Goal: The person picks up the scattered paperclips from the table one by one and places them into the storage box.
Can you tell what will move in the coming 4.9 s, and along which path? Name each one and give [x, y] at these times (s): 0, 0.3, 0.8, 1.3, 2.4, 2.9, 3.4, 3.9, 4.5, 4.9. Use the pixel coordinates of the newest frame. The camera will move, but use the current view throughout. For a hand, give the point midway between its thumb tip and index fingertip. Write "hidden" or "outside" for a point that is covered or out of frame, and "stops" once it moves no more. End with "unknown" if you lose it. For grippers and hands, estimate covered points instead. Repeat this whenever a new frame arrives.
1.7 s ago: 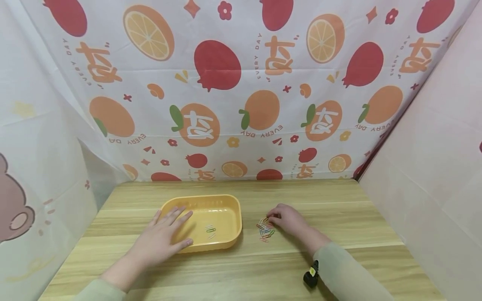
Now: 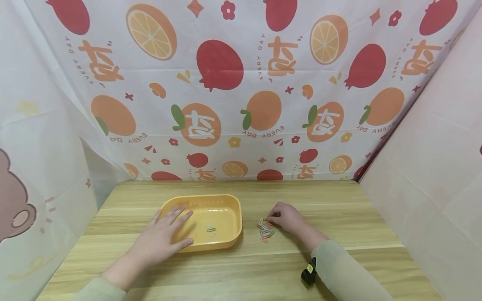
red paperclip: [265, 220] [265, 218] [265, 213] [255, 206] [206, 209] [209, 218] stops
right hand: [255, 220] [256, 219] [255, 215] [243, 207] [195, 210] [197, 221] [198, 224] [196, 223] [192, 220] [196, 214]

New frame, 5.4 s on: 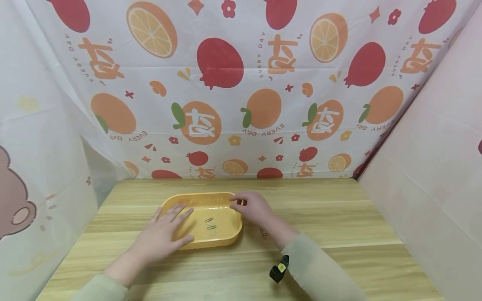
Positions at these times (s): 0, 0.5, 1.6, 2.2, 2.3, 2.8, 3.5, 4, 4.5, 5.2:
right hand: [217, 205] [242, 217] [260, 231] [260, 233] [260, 233] [264, 234] [265, 234] [266, 234] [265, 233] [265, 229]

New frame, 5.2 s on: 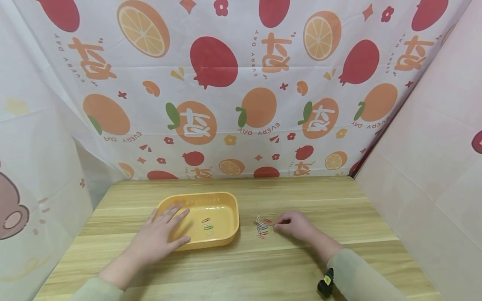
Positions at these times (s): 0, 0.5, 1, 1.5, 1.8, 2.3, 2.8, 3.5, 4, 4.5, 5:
dark green paperclip: [273, 226] [271, 220] [264, 214] [250, 206] [236, 202] [211, 202] [204, 208] [204, 218] stops
right hand: [262, 229] [260, 222] [253, 216] [238, 208] [224, 205] [197, 204] [192, 211] [198, 218] [198, 218] [193, 214] [200, 205]

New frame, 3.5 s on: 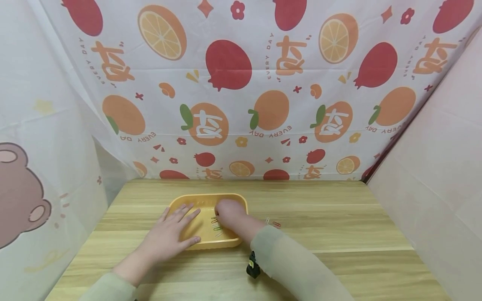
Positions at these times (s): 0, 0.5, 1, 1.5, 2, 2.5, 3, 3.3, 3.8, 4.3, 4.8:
right hand: [208, 218] [208, 218] [203, 213] [210, 205] [241, 210] [265, 221] [264, 227] stops

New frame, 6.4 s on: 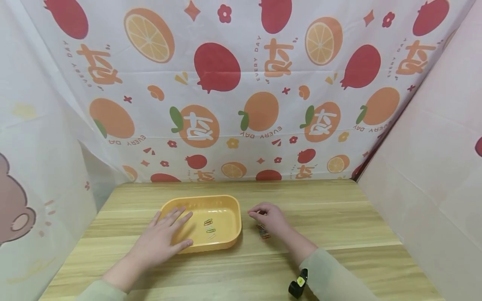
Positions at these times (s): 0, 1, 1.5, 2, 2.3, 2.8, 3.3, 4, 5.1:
pink paperclip: [248, 212] [210, 210] [204, 222] [204, 234] stops
right hand: [236, 214] [198, 212] [192, 224] [191, 237] [191, 238] [189, 233] [191, 220] [226, 206] [259, 225]

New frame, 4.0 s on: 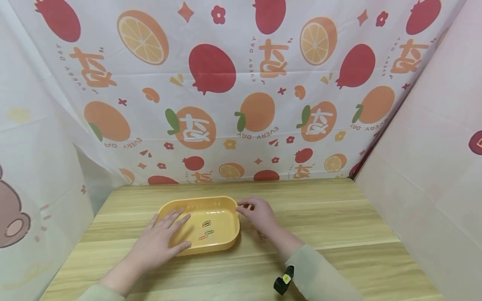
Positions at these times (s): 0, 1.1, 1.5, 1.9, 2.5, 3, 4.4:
right hand: [224, 207] [257, 226] [257, 226] [257, 226] [258, 228] [257, 228] [257, 222]

